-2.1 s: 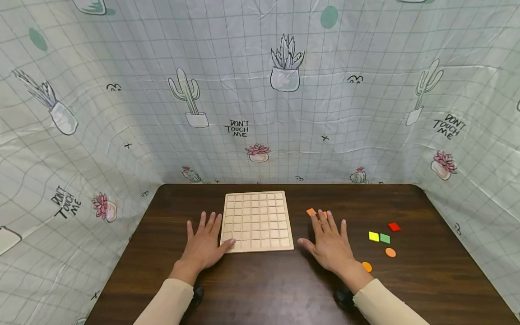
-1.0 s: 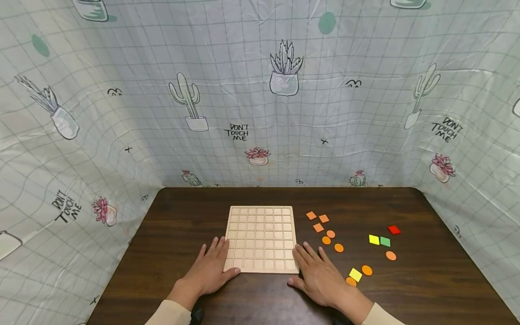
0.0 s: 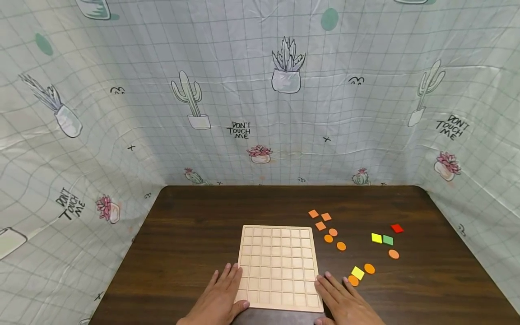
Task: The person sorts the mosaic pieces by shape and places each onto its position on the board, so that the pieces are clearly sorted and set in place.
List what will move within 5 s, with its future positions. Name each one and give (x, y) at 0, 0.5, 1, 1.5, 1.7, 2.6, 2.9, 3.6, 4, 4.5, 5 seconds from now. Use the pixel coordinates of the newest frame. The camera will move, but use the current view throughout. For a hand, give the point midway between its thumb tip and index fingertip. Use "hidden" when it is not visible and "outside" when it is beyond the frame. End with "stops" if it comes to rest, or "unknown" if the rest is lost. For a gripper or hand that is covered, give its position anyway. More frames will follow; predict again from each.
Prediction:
orange round piece: (353, 281) (353, 281) (353, 281) hidden hidden (351, 279) (347, 276) (342, 271) (337, 256) (314, 234) (294, 225)
left hand: (248, 283) (244, 271) (245, 264) unknown
right hand: (314, 297) (315, 297) (314, 296) (321, 290) (335, 277) (350, 277) (345, 273) (341, 270) (335, 255) (315, 233) (297, 223)

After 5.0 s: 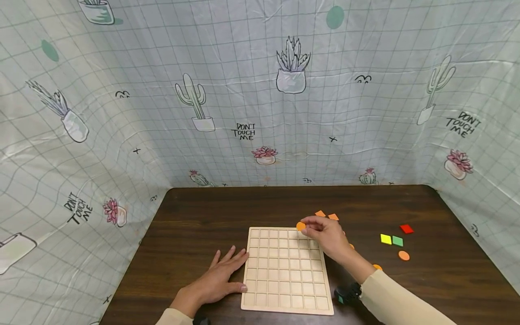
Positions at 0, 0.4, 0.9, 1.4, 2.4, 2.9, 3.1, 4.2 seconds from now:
orange round piece: (301, 227) (291, 225) (285, 227) (284, 232) stops
right hand: (303, 225) (294, 223) (288, 225) (284, 230) (285, 231) (290, 225) (296, 221) (351, 236)

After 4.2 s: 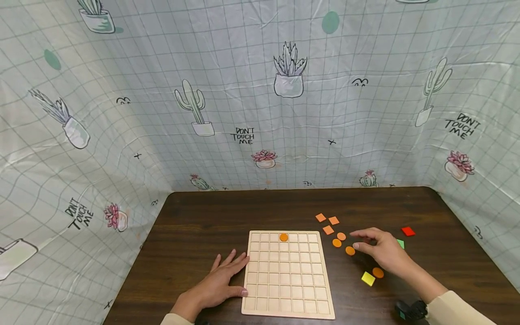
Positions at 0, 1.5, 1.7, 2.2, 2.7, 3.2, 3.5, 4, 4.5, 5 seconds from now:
orange round piece: (378, 273) (377, 271) (377, 270) (379, 260) (369, 249) (348, 242) (334, 238) (309, 235) (289, 237) (285, 243)
right hand: (351, 238) (374, 269) (373, 269) (375, 258) (367, 246) (348, 239) (334, 235) (310, 232) (292, 236) (287, 241)

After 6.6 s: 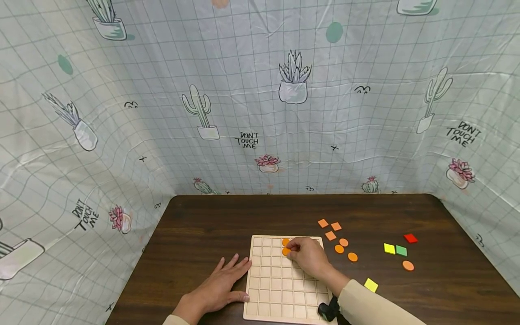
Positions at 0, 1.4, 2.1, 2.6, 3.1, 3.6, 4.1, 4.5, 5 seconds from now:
orange round piece: (353, 256) (353, 256) (353, 256) (352, 256) (352, 256) (352, 250) (346, 250) (337, 251) (322, 250)
right hand: (288, 251) (319, 242) (346, 252) (350, 255) (350, 255) (352, 248) (345, 248) (338, 249) (324, 247)

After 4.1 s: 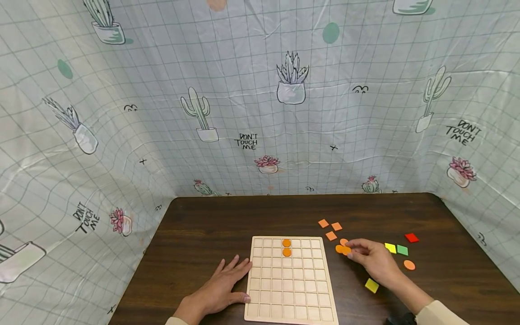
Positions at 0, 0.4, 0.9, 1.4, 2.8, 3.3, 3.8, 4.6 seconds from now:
orange round piece: (346, 250) (338, 251) (322, 250) (304, 251) (288, 262) stops
right hand: (346, 248) (338, 249) (324, 247) (307, 248) (289, 260) (289, 260) (288, 261) (298, 252)

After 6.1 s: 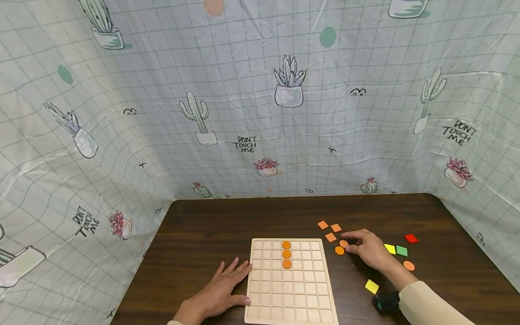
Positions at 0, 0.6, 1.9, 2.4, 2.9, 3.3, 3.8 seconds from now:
salmon-orange round piece: (344, 244) (344, 244) (339, 241) (329, 245) (317, 249) (307, 255) (295, 263)
right hand: (343, 241) (343, 243) (339, 238) (330, 241) (319, 246) (309, 251) (297, 261)

